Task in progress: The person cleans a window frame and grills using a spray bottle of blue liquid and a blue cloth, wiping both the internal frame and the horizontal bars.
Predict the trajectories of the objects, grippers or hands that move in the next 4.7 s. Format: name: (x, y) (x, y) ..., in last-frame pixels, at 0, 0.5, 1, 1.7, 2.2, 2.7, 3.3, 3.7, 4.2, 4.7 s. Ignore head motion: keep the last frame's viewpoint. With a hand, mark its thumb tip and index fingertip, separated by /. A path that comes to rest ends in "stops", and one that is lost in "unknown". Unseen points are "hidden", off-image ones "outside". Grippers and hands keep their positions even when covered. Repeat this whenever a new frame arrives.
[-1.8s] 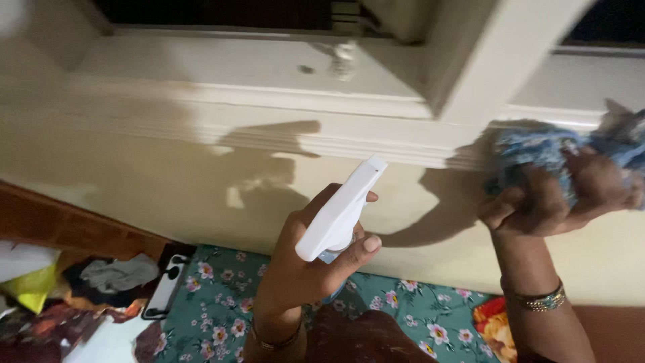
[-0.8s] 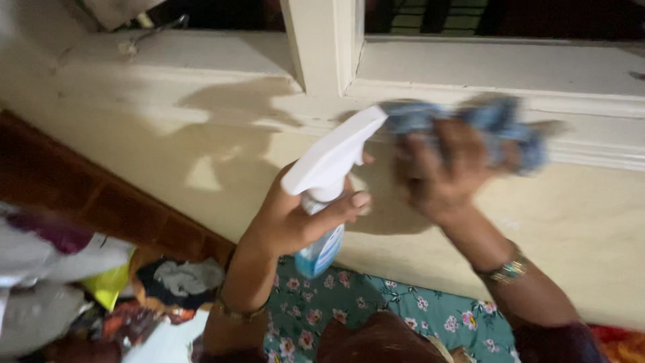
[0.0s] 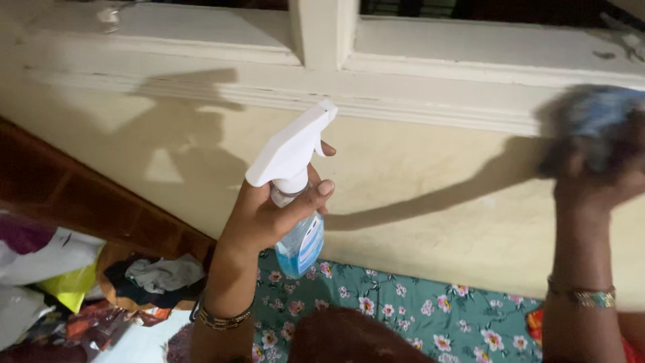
spray bottle of blue liquid: (293, 200) (229, 186) (199, 158) (271, 152) (207, 152) (201, 153) (202, 163) (193, 171) (181, 177) (137, 172)
blue cloth: (597, 123) (449, 116) (330, 114) (498, 128) (367, 110) (390, 113) (454, 140) (350, 123) (495, 170) (429, 109)
left hand: (329, 187)/(326, 140) (265, 173)/(269, 131) (233, 163)/(248, 125) (304, 149)/(311, 129) (245, 143)/(254, 116) (239, 148)/(247, 118) (238, 159)/(246, 133) (232, 166)/(240, 129) (216, 176)/(223, 140) (171, 166)/(173, 130)
right hand: (562, 139)/(605, 111) (397, 127)/(430, 100) (290, 133)/(301, 104) (462, 130)/(498, 115) (324, 120)/(323, 102) (354, 122)/(353, 107) (426, 144)/(457, 118) (309, 128)/(320, 95) (454, 190)/(492, 159) (392, 124)/(420, 110)

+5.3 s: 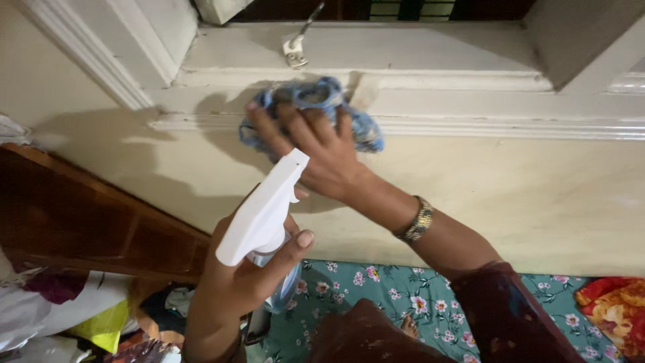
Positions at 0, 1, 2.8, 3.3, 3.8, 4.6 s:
spray bottle of blue liquid: (267, 247) (131, 292) hidden hidden outside outside
blue cloth: (310, 116) (239, 117) hidden hidden outside (212, 83)
left hand: (311, 235)/(303, 190) (171, 266)/(150, 220) unknown
right hand: (287, 150)/(274, 111) (212, 138)/(187, 98) unknown

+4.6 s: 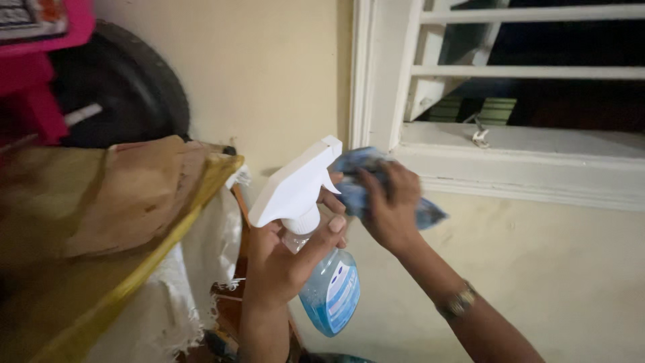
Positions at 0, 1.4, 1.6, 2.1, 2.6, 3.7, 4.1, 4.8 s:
spray bottle of blue liquid: (314, 247) (370, 260) (365, 263) (364, 269) (386, 259) (447, 192) (456, 203) (521, 206)
blue cloth: (378, 187) (548, 343) (542, 343) (436, 171) (444, 173) (442, 217) (516, 178) (507, 217)
left hand: (341, 221)/(331, 179) (395, 240)/(388, 202) (390, 242)/(383, 204) (389, 248)/(382, 207) (417, 234)/(411, 200) (486, 149)/(491, 126) (496, 177)/(496, 128) (576, 189)/(565, 157)
right hand: (368, 198)/(366, 174) (553, 340)/(545, 310) (546, 325)/(539, 308) (443, 153)/(441, 134) (427, 170)/(436, 153) (416, 178)/(408, 150) (496, 176)/(504, 137) (472, 187)/(469, 162)

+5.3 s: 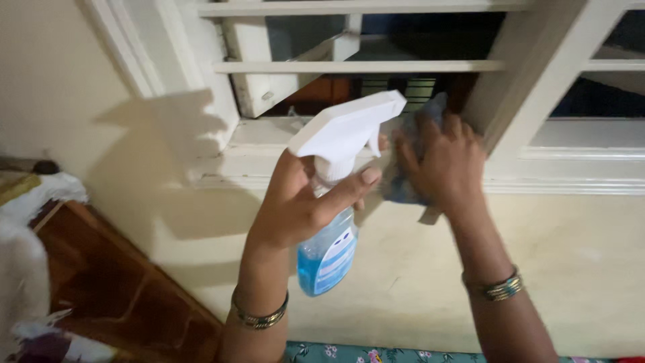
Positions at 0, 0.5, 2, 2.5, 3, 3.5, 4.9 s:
spray bottle of blue liquid: (331, 200) (370, 193) (427, 176) (384, 184) (406, 184) (445, 181) (499, 200)
blue cloth: (415, 153) (529, 140) (540, 143) (524, 154) (511, 167) (555, 137) outside
left hand: (374, 176)/(377, 132) (409, 175)/(410, 124) (462, 166)/(467, 126) (412, 168)/(412, 130) (442, 168)/(443, 124) (485, 162)/(491, 121) (540, 190)/(545, 154)
right hand: (403, 135)/(423, 113) (543, 131)/(535, 127) (536, 139)/(541, 119) (496, 134)/(522, 115) (507, 157)/(532, 135) (566, 121)/(556, 106) outside

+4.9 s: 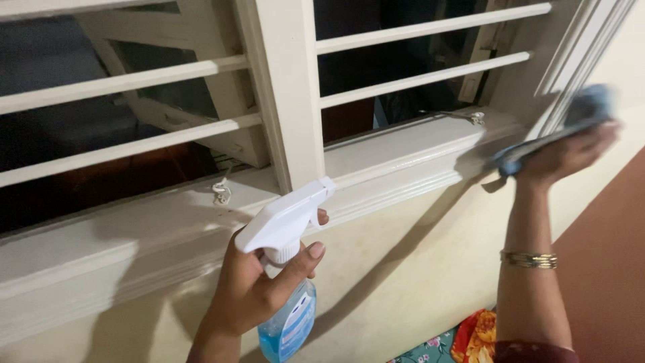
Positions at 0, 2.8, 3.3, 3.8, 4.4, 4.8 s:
spray bottle of blue liquid: (284, 274) hidden outside outside outside outside
blue cloth: (559, 133) hidden hidden outside (306, 105) outside

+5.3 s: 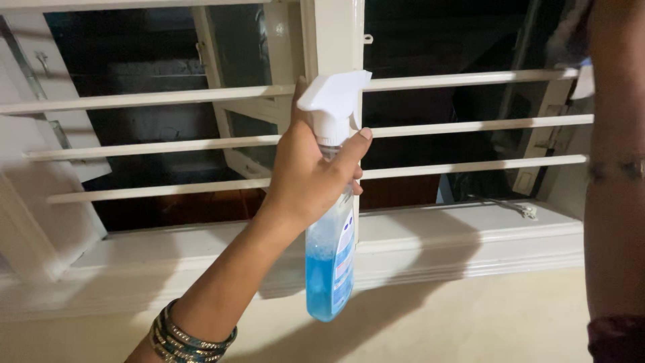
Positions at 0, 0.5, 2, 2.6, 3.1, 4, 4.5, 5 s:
spray bottle of blue liquid: (332, 202) (345, 207) (345, 211) (338, 219) (327, 229) (330, 191) (333, 193) (337, 190)
blue cloth: (574, 40) (446, 91) (423, 168) (589, 158) (547, 112) (467, 23) (461, 44) (515, 74)
left hand: (370, 133)/(344, 101) (380, 152)/(304, 84) (372, 154)/(314, 76) (365, 159)/(305, 74) (356, 168)/(296, 88) (348, 125)/(274, 61) (354, 127)/(326, 87) (355, 128)/(331, 91)
right hand: (584, 1)/outside (410, 97)/(409, 65) (407, 191)/(393, 174) (607, 154)/(612, 125) unknown

